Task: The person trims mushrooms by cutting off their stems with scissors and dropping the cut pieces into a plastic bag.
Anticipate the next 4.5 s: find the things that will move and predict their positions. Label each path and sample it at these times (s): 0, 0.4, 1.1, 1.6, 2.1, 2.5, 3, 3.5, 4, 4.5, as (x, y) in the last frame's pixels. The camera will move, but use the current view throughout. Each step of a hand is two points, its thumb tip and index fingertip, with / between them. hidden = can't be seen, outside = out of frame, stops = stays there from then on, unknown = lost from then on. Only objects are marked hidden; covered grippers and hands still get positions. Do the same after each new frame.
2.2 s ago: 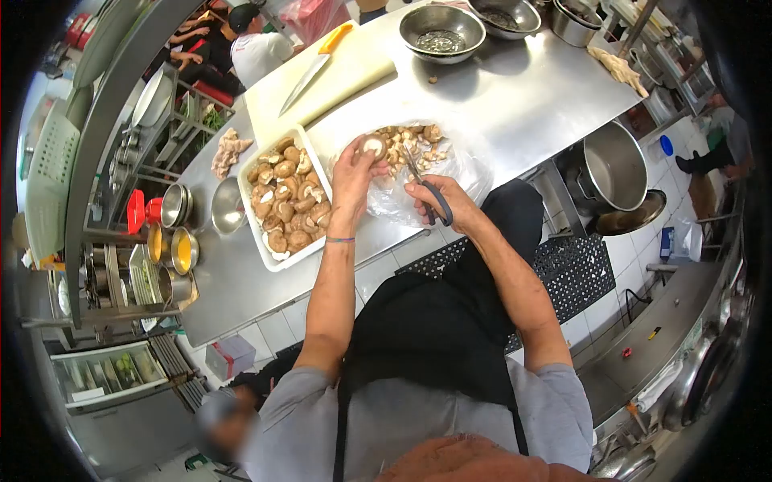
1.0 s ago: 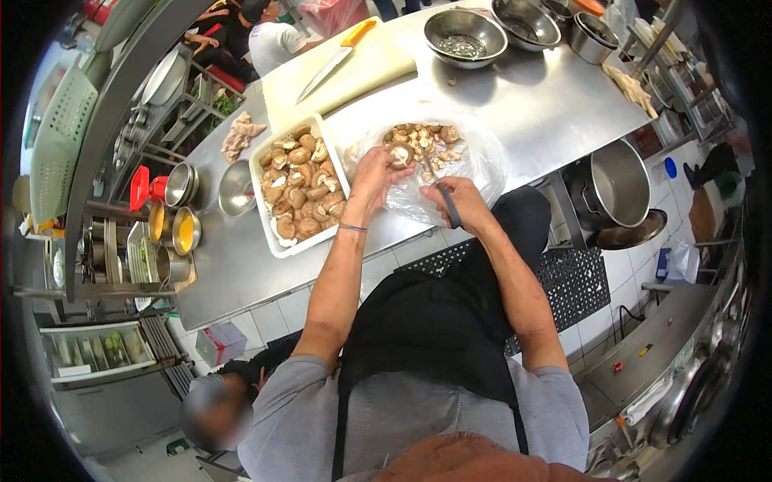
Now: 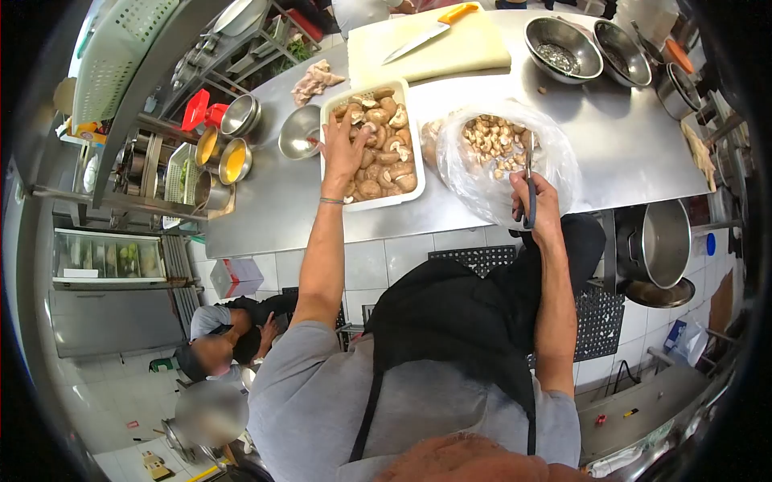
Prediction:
dark-handled scissors: (528, 181) (569, 178) (575, 174) (568, 177) (536, 188) (518, 185) (517, 186) (515, 185) (517, 182) (511, 186)
brown shiitake mushroom: (528, 139) (528, 139) hidden hidden (495, 142) (490, 145) (494, 149) (491, 154) (483, 147) (490, 156)
left hand: (367, 129)/(351, 113) (381, 114)/(366, 98) (533, 142)/(532, 137) (522, 142)/(523, 134) (496, 140)/(500, 140) (490, 148)/(488, 138) (493, 152)/(489, 143) (491, 154)/(490, 145) (476, 134)/(483, 133) (483, 148)/(488, 143)
right hand: (513, 175)/(513, 180) (566, 167)/(556, 168) (566, 165)/(560, 166) (557, 167)/(553, 169) (523, 185)/(531, 181) (514, 196)/(526, 184) (519, 201)/(526, 189) (522, 201)/(523, 193) (513, 194)/(524, 183) (518, 204)/(520, 190)

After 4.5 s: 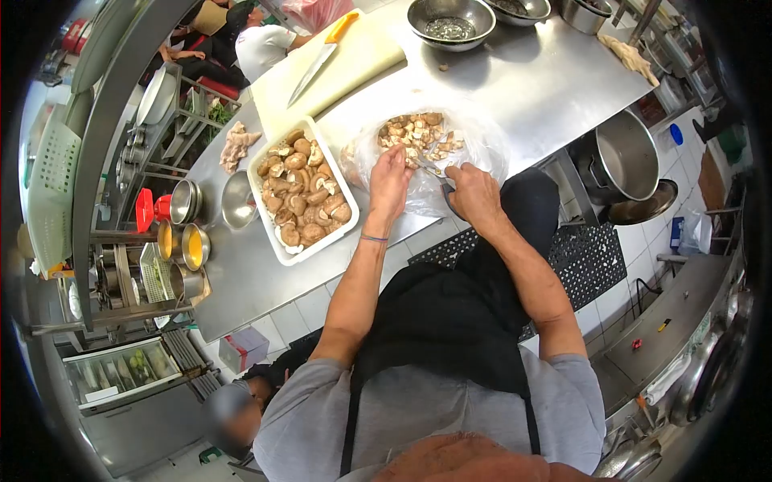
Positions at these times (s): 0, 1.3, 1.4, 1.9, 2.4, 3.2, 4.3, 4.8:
dark-handled scissors: (440, 176) (441, 179) (442, 181) (439, 186) (462, 148) (461, 152) (523, 135) (525, 134)
brown shiitake mushroom: (410, 155) (410, 153) (410, 153) (395, 138) (403, 156) hidden hidden hidden
left hand: (399, 152)/(403, 144) (409, 150)/(409, 153) (409, 151)/(410, 154) (390, 139)/(397, 140) (401, 148)/(415, 150) (305, 215)/(289, 198) (468, 143)/(470, 124) (433, 111)/(433, 108)
right hand: (454, 190)/(451, 176) (422, 182)/(436, 194) (424, 184)/(438, 195) (424, 188)/(438, 197) (443, 157)/(444, 146) (440, 159)/(448, 149) (513, 125)/(510, 124) (514, 123)/(511, 122)

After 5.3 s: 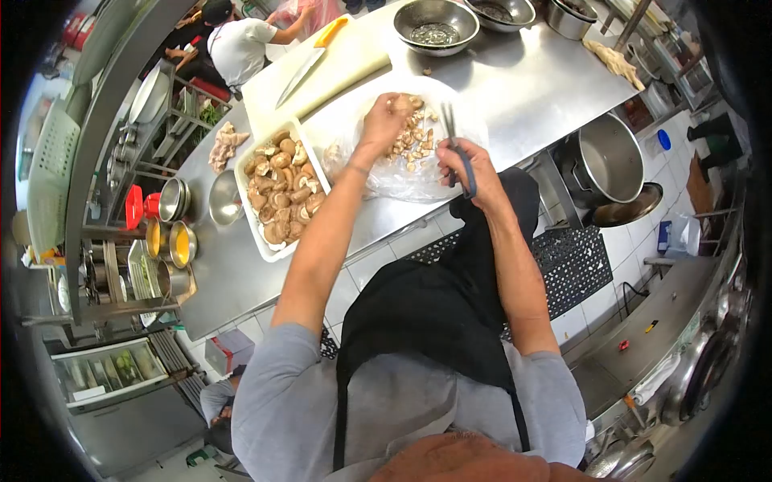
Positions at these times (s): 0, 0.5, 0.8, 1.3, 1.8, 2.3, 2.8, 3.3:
dark-handled scissors: (456, 149) (419, 170) (420, 175) (419, 175) (420, 173) (433, 156) (418, 156) (428, 150)
brown shiitake mushroom: (399, 104) (386, 135) (383, 142) (385, 149) (391, 155) (401, 160) (391, 151) (380, 142)
left hand: (404, 109)/(405, 104) (372, 134)/(392, 130) (368, 137)/(387, 137) (371, 133)/(392, 153) (381, 138)/(396, 162) (391, 142)/(405, 162) (411, 156)/(414, 170) (367, 129)/(382, 136)
right hand: (439, 150)/(439, 149) (415, 179)/(423, 168) (429, 185)/(429, 169) (430, 186)/(430, 170) (432, 183)/(432, 175) (413, 164)/(425, 148) (414, 166)/(421, 149) (410, 153)/(419, 157)

